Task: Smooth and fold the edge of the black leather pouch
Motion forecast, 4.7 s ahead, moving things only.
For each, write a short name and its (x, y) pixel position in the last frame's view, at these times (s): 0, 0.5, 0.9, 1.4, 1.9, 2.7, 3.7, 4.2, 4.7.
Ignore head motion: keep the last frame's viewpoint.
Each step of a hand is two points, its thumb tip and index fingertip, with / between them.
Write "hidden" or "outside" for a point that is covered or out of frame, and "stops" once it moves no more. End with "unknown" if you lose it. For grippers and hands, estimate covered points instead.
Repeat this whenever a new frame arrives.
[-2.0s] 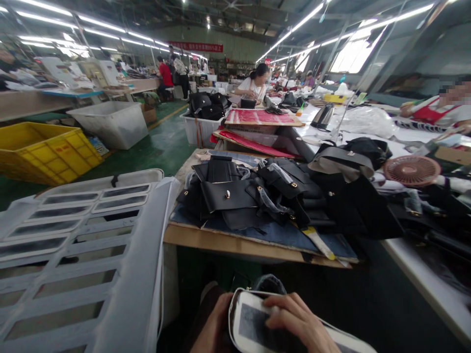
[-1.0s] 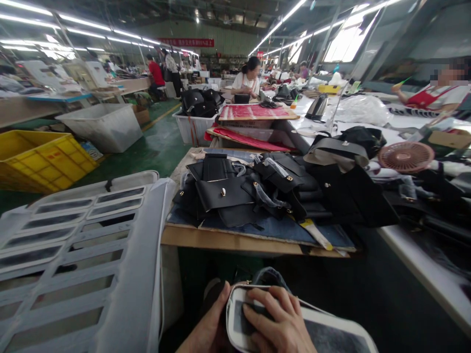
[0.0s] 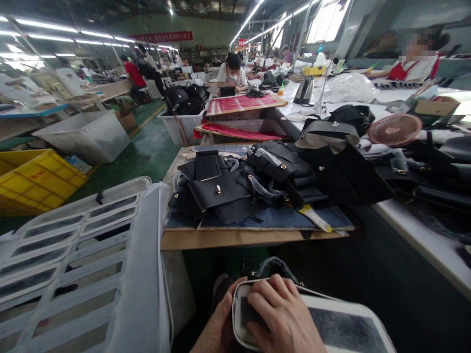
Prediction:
black leather pouch with cream-edged base: (298, 320) (304, 321) (305, 322) (305, 325) (305, 326) (304, 324) (307, 325) (301, 319) (304, 322)
left hand: (229, 293)/(248, 283) (229, 292)/(246, 284) (244, 303)/(247, 291) (228, 298)/(226, 312) (234, 293)/(230, 314) (229, 297)/(237, 288) (238, 298)/(244, 299) (238, 295)/(244, 311) (229, 296)/(237, 290)
right hand: (250, 322)/(252, 309) (254, 316)/(246, 297) stops

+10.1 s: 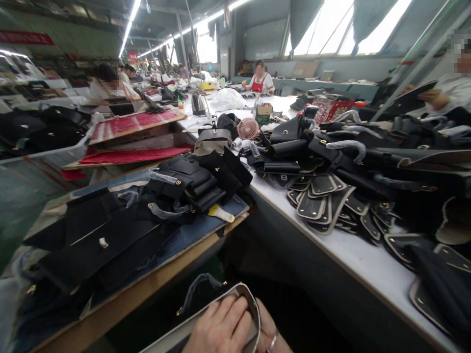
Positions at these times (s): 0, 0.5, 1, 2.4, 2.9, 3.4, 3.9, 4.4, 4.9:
black leather pouch with cream-edged base: (210, 329) (200, 338) (217, 334) (211, 320) (209, 321) (218, 320) (217, 320) (221, 317) (222, 316)
left hand: (249, 325)/(250, 313) (244, 330)/(249, 323) (238, 293)/(241, 299) (228, 292)/(246, 285) (234, 310)/(244, 299) (237, 287)/(243, 299) (234, 293)/(247, 294) (235, 296)/(249, 298) (234, 294)/(246, 296)
right hand: (234, 283)/(228, 287) (249, 311)/(250, 317) (253, 306)/(257, 324) unknown

